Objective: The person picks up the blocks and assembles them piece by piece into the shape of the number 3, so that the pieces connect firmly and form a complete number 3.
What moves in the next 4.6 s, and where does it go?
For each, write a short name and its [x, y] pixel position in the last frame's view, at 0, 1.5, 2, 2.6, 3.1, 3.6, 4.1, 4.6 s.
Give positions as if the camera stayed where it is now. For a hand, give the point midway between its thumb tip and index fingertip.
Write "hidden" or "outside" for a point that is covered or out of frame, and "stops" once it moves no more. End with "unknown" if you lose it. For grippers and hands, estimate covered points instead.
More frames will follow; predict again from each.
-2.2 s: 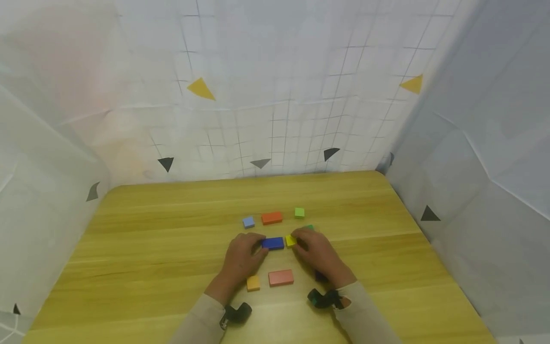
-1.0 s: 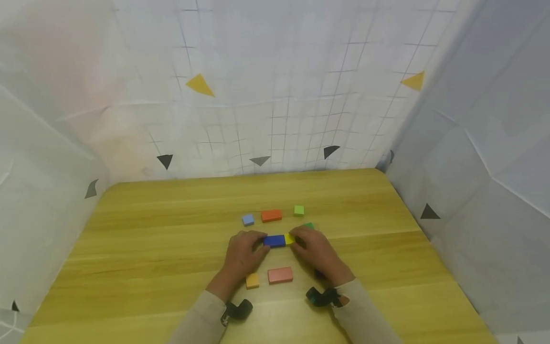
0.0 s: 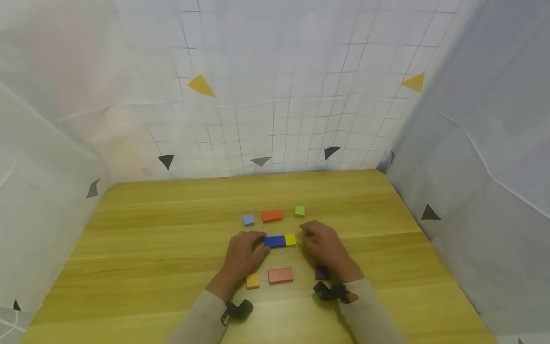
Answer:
right hand: [306, 233] [316, 227] [315, 228] [314, 229] [311, 229] stops

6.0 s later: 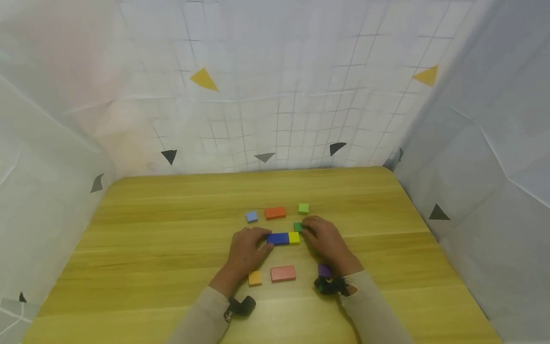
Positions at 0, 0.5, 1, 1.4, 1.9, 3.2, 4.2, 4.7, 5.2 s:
right hand: [307, 228] [307, 228] [310, 228] [313, 230] [316, 232] [326, 239] [328, 248] stops

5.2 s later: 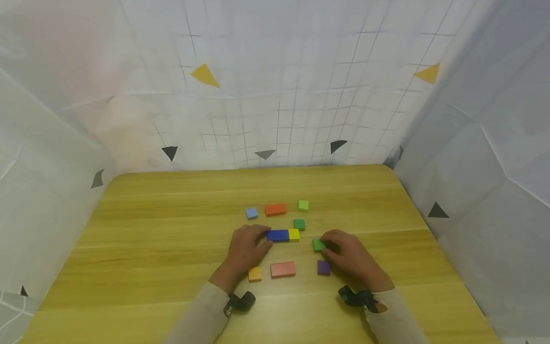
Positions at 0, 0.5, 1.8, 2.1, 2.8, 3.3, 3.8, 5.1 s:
green square block: [319, 245] [318, 244] [312, 245] [312, 245] [309, 245] [307, 245] [305, 245] [303, 245]

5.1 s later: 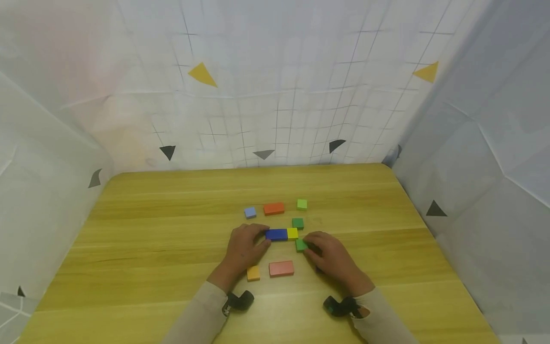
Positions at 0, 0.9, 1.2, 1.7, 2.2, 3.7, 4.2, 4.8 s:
right hand: [309, 247] [308, 247] [308, 246] [309, 245] [313, 245] [323, 260] [325, 264] [327, 267]

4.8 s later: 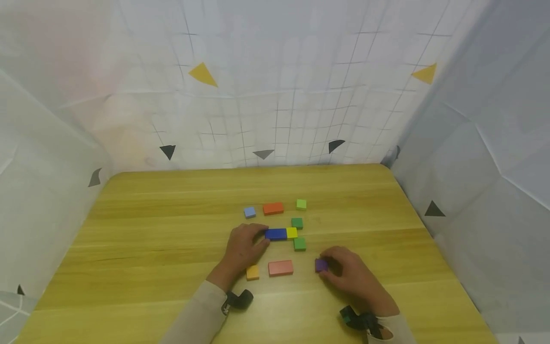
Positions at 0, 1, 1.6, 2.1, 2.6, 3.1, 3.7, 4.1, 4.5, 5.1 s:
purple square block: [321, 265] [322, 266] [319, 265] [316, 264] [312, 263] [310, 262] [308, 263] [308, 261] stops
right hand: [326, 267] [332, 267] [329, 269] [326, 269] [321, 268] [320, 267] [318, 267] stops

